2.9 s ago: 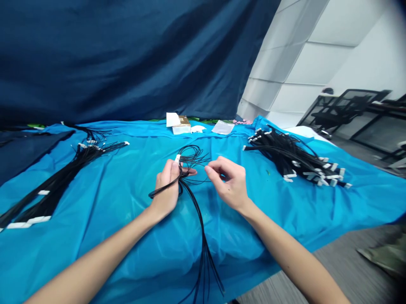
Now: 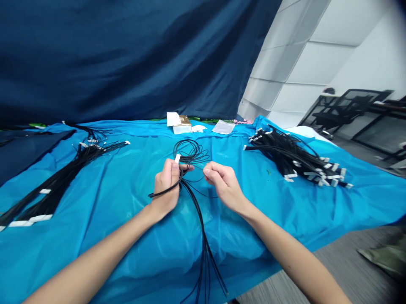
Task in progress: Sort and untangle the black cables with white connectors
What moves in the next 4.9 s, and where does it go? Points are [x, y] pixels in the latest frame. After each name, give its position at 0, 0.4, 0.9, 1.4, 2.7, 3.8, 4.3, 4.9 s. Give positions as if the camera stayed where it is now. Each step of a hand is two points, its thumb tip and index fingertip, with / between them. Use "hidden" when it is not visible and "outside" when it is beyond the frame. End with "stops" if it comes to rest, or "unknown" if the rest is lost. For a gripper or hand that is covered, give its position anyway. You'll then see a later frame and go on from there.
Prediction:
black cable bundle with white connectors: [183, 171] [189, 174] [190, 174] [191, 177] [177, 169] [186, 175] stops
left hand: [178, 162]/[185, 170] [186, 166]/[192, 175] [185, 168]/[189, 179] [189, 170]/[191, 182] [177, 162]/[183, 164] [184, 168]/[188, 168] stops
right hand: [206, 169]/[205, 182] [203, 173]/[197, 172] [202, 175]/[198, 176] [199, 176]/[196, 178] [206, 167]/[208, 167] [191, 186]/[189, 186] stops

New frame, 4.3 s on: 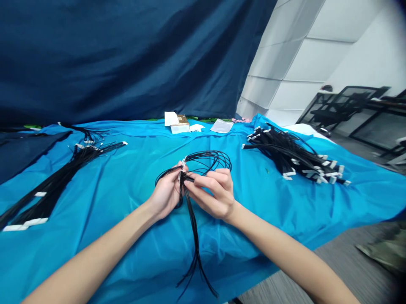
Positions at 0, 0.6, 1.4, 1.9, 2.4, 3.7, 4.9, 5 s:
left hand: [183, 168]/[185, 168] [183, 169]/[186, 168] [185, 169]/[190, 171] [183, 170]/[187, 171] [185, 172]/[189, 172] [181, 166]/[187, 175] [183, 169]/[193, 175] [183, 169]/[195, 174]
right hand: [190, 187]/[186, 188] [190, 187]/[186, 188] [191, 185]/[187, 182] [197, 183]/[189, 181] [201, 185]/[195, 183] [201, 174]/[200, 175] stops

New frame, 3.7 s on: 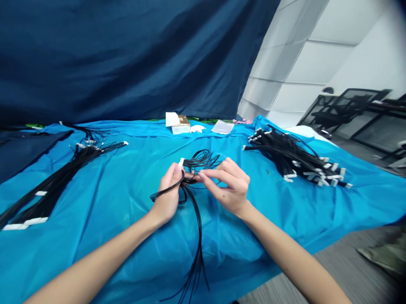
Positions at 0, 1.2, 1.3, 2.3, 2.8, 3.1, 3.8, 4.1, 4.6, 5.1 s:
black cable bundle with white connectors: [186, 177] [188, 178] [188, 178] [173, 168] [175, 170] [182, 176] [183, 177] [186, 179] [185, 176] [185, 175]
left hand: [182, 167]/[188, 176] [184, 170]/[194, 176] [185, 170]/[196, 175] [171, 158]/[177, 163] [177, 162]/[181, 167] [182, 165]/[183, 167] [186, 164]/[189, 173] [189, 164]/[190, 175] [182, 166]/[190, 172] [183, 167]/[188, 174]
right hand: [202, 175]/[201, 176] [202, 174]/[201, 178] [202, 174]/[201, 179] [197, 178]/[197, 176] [205, 168]/[204, 166] [193, 186]/[186, 187] [222, 160]/[219, 156] [244, 147]/[243, 139] [204, 171]/[205, 176] [204, 172]/[206, 177]

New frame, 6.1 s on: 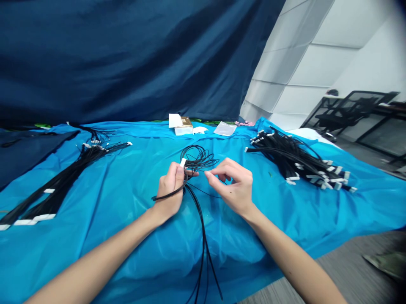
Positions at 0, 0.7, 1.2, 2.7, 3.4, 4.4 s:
black cable bundle with white connectors: [187, 175] [187, 175] [187, 175] [178, 170] [182, 174] [187, 178]
left hand: [183, 166]/[190, 174] [182, 165]/[187, 176] [183, 166]/[186, 176] [179, 162]/[183, 164] [181, 166]/[184, 166] [185, 169]/[188, 169]
right hand: [207, 174]/[210, 179] [205, 176]/[207, 182] [203, 177]/[205, 183] [205, 173]/[207, 173] [193, 185]/[190, 184] [192, 186]/[189, 184]

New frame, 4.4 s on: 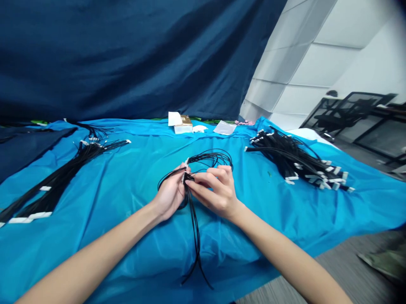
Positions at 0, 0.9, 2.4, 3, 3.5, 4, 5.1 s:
left hand: [185, 168]/[188, 167] [185, 166]/[189, 168] [190, 165]/[192, 175] [186, 165]/[189, 173] stops
right hand: [192, 185]/[188, 183] [193, 185]/[189, 184] [221, 165]/[219, 160] [208, 172]/[207, 175] [206, 172]/[206, 175] unknown

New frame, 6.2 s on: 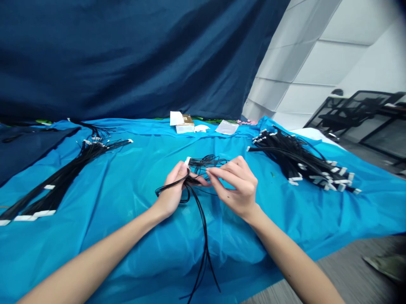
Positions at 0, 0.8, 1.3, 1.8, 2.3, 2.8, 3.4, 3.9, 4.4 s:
black cable bundle with white connectors: [190, 178] [190, 179] [193, 181] [194, 181] [178, 167] [180, 169] [186, 175] [186, 176] [191, 176]
left hand: [189, 165]/[193, 175] [188, 164]/[195, 174] [193, 168]/[193, 178] [194, 169]/[196, 179] [179, 158]/[181, 163] [181, 161]/[185, 165] [188, 168]/[190, 169] [188, 168]/[193, 175] [190, 165]/[194, 174]
right hand: [209, 174]/[207, 174] [211, 174]/[207, 173] [206, 176]/[205, 176] [206, 177]/[204, 177] [209, 182]/[213, 181] [209, 172]/[209, 169] [197, 187]/[191, 186] [250, 147]/[240, 142] [207, 173]/[204, 175]

